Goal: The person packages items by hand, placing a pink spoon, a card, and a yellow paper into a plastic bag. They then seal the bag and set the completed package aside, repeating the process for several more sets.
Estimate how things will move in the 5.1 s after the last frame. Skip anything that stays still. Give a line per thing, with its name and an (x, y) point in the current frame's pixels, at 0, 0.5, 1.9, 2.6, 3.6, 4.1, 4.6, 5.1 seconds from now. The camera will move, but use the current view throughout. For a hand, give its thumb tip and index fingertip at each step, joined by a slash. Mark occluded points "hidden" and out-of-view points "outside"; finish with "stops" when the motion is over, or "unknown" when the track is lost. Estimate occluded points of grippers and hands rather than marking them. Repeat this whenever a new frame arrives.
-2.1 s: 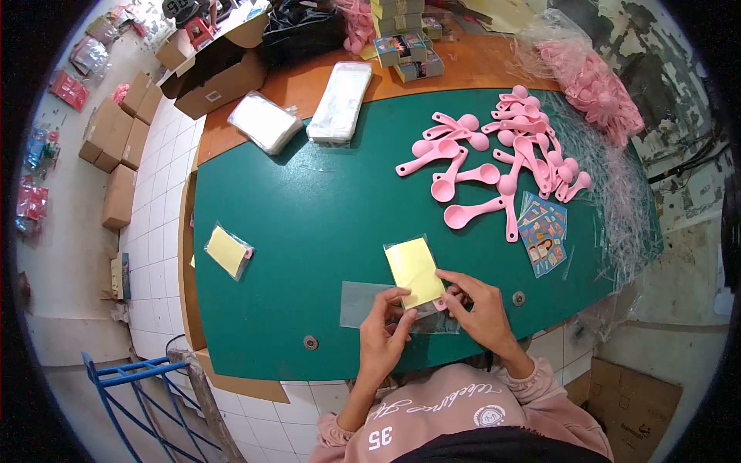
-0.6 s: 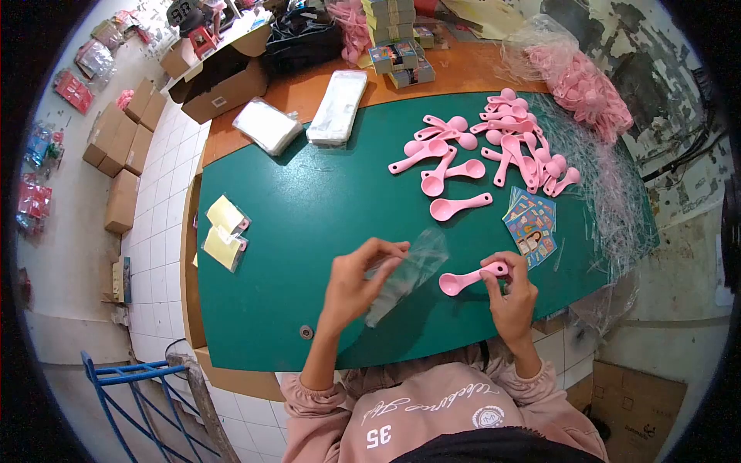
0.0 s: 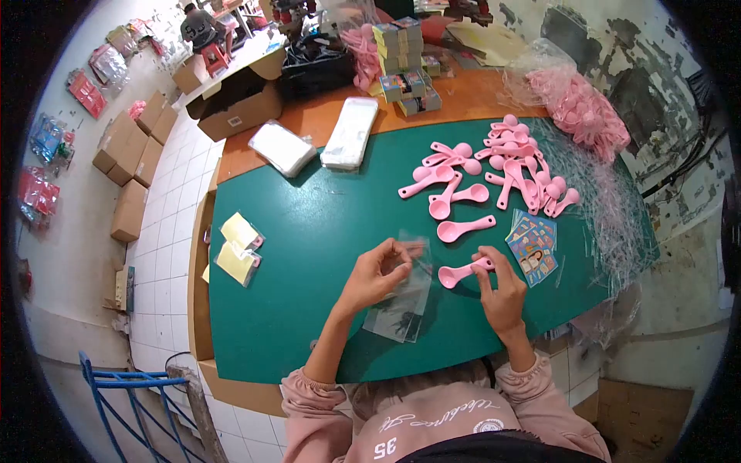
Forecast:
clear plastic bag: (399, 289) (399, 288) (398, 269) (410, 287) (406, 280) (408, 276) (411, 259) (416, 244)
pink measuring spoon: (464, 272) (433, 240) (397, 278) (395, 297) (398, 284) (392, 286) (404, 268) (412, 249)
picture card with yellow back: (534, 236) (534, 236) (534, 236) (529, 236) (455, 264) (431, 262) (414, 251) (411, 234)
left hand: (410, 264)/(407, 261) (407, 266)/(406, 264) (391, 236)/(405, 241) (403, 255)/(417, 260) (413, 257)/(414, 253) (403, 250)/(406, 242) (385, 271)/(386, 250) (383, 254)/(376, 228)
right hand: (477, 266)/(484, 249) (443, 226)/(440, 205) (462, 257)/(451, 239) (545, 227)/(548, 219) (442, 257)/(436, 246) (436, 254)/(431, 246) (435, 253)/(438, 244) (434, 238)/(443, 237)

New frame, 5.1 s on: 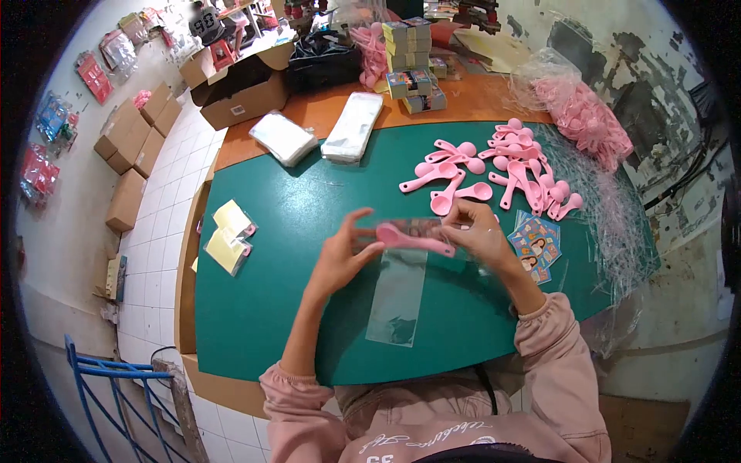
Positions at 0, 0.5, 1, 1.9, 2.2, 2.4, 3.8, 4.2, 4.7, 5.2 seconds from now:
clear plastic bag: (417, 237) (407, 218) (406, 227) (410, 237) (410, 230) (409, 231) (242, 222) hidden hidden hidden
picture card with yellow back: (411, 228) (407, 201) (406, 216) (408, 222) (409, 223) (407, 223) (244, 216) hidden hidden hidden
pink measuring spoon: (463, 216) (463, 216) (463, 216) (463, 216) (463, 216) (463, 216) (469, 222) (469, 215) (444, 202) (458, 220)
left hand: (381, 246)/(375, 219) (386, 259)/(375, 235) (389, 258)/(388, 233) (391, 259)/(394, 252) (401, 264)/(397, 256) (399, 260)/(395, 254) (278, 249)/(270, 227) (210, 239)/(197, 223) (409, 255)/(395, 229) (409, 247)/(404, 226)
right hand: (436, 231)/(445, 232) (410, 272)/(408, 254) (402, 286)/(405, 275) (426, 262)/(431, 252) (431, 254)/(435, 254) (430, 249)/(435, 251) (486, 228)/(478, 215) (481, 225)/(477, 214) (465, 191)/(458, 178) (469, 203)/(471, 188)

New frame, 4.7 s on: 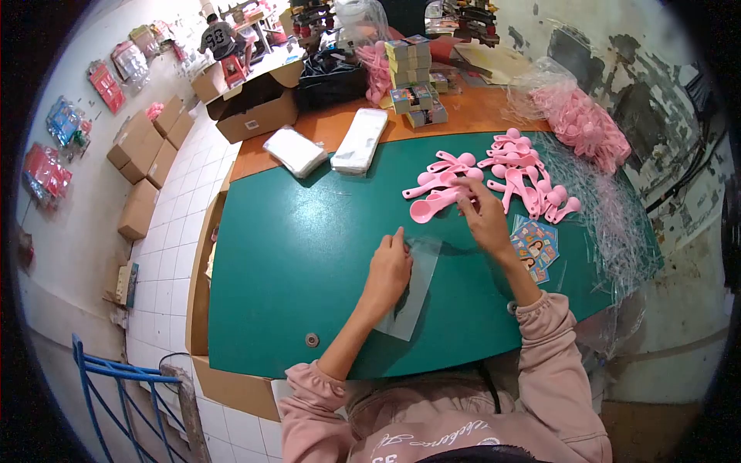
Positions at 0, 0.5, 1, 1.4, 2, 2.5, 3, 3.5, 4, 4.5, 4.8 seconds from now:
clear plastic bag: (410, 287) (404, 281) (415, 279) (408, 262) (412, 262) (406, 269) (410, 274) (400, 271) (424, 246) (398, 225) (401, 225)
pink measuring spoon: (438, 204) (447, 219) (429, 240) (394, 279) (392, 277) (398, 280) (402, 283) (398, 281) (423, 255) stops
picture card with yellow back: (541, 235) (541, 235) (541, 235) (541, 235) (540, 228) (461, 249) (451, 263) (421, 257) (420, 242) (401, 213) (401, 215)
left hand: (412, 258)/(398, 234) (411, 249)/(407, 231) (417, 246)/(420, 238) (406, 235)/(421, 244) (412, 235)/(421, 238) (421, 244)/(430, 245) (427, 252)/(432, 255) (407, 249)/(407, 224) (392, 253)/(391, 233) (390, 253)/(380, 233) (384, 246)/(383, 231)
right hand: (462, 197)/(455, 184) (465, 206)/(467, 193) (442, 221)/(444, 206) (447, 262)/(432, 252) (550, 236)/(552, 226) (480, 234)/(468, 217) (457, 248)/(451, 236) (434, 250)/(435, 245) (442, 241)/(447, 241) (412, 269)/(409, 252) (401, 279)/(403, 266)

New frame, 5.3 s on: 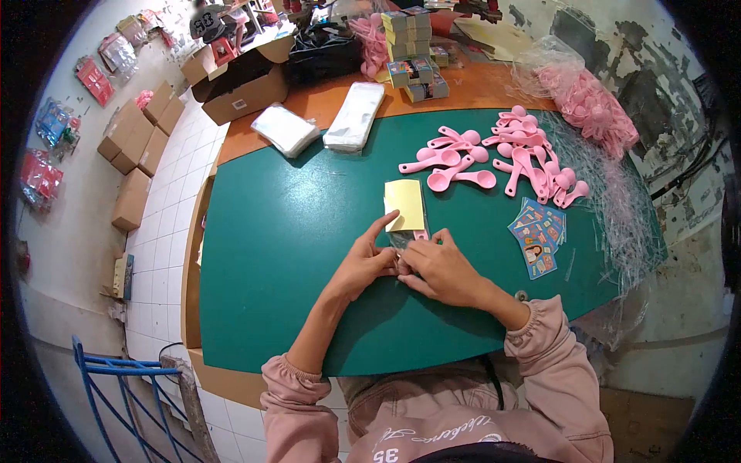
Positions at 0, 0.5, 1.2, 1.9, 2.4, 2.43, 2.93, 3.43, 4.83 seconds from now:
clear plastic bag: (405, 216) (402, 214) (406, 211) (403, 210) (264, 254) (242, 266) hidden hidden hidden
pink measuring spoon: (420, 234) (415, 228) (420, 226) (420, 228) (271, 281) (251, 291) hidden hidden hidden
picture card with yellow back: (404, 205) (396, 204) (404, 201) (402, 202) (265, 248) (242, 260) hidden hidden hidden
left hand: (394, 252)/(398, 218) (388, 242)/(405, 235) (396, 242)/(396, 232) (393, 238)/(387, 227) (243, 288)/(247, 258) (227, 298)/(228, 269) (184, 283)/(183, 276) (278, 212)/(260, 193) unknown
right hand: (405, 278)/(412, 269) (492, 202)/(495, 165) (426, 233)/(427, 230) (423, 228)/(427, 219) (427, 235)/(421, 224) (427, 236)/(420, 227) (424, 236)/(419, 232) (384, 86)/(402, 65) (371, 88)/(370, 87)

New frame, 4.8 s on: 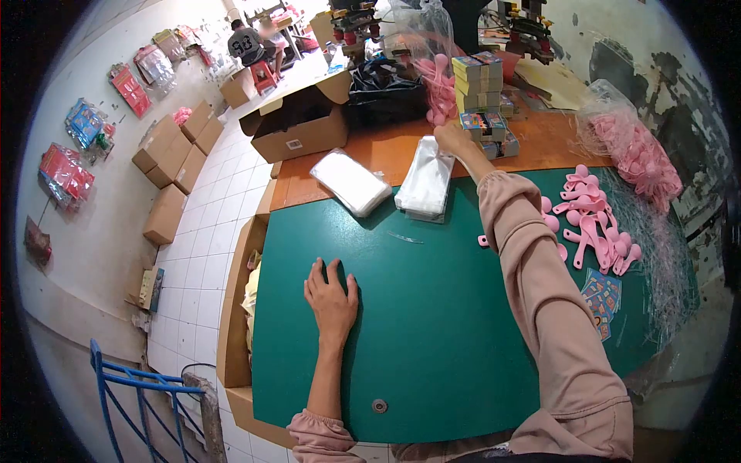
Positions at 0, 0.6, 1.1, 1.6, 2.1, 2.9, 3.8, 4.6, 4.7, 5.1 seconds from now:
bunch of clear plastic bags: (426, 176) (425, 176) (425, 219) (493, 393) (499, 399) (498, 387) stops
right hand: (442, 141)/(439, 139) (438, 150)/(431, 142) (457, 215)/(457, 207) (536, 403)/(549, 405) (540, 400)/(548, 391) (545, 383)/(545, 364) (545, 377)/(541, 366) (544, 385)/(544, 363) stops

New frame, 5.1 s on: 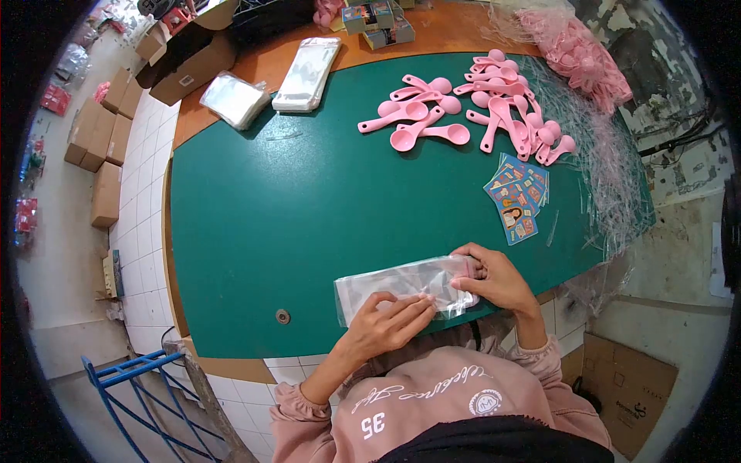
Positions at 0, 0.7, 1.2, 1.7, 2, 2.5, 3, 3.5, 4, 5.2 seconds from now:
bunch of clear plastic bags: (306, 74) (306, 74) (301, 71) (307, 71) (307, 73) (310, 73) (303, 74) (306, 74) (307, 73) (332, 87)
left hand: (415, 322)/(430, 307) (400, 276)/(395, 226) (283, 155)/(277, 144) (285, 154)/(281, 145) (285, 154)/(282, 144) (285, 120)/(276, 107) (284, 120)/(280, 107) (283, 119)/(282, 103) (294, 121)/(289, 98) (295, 112)/(349, 102)
right hand: (453, 286)/(452, 261) (490, 251)/(486, 233) (308, 125)/(305, 100) (305, 80)/(311, 81) (308, 78)/(313, 82) (313, 77)/(320, 81) (296, 96)/(303, 87) (302, 94)/(308, 85) (305, 86)/(313, 84) (345, 121)/(350, 101)

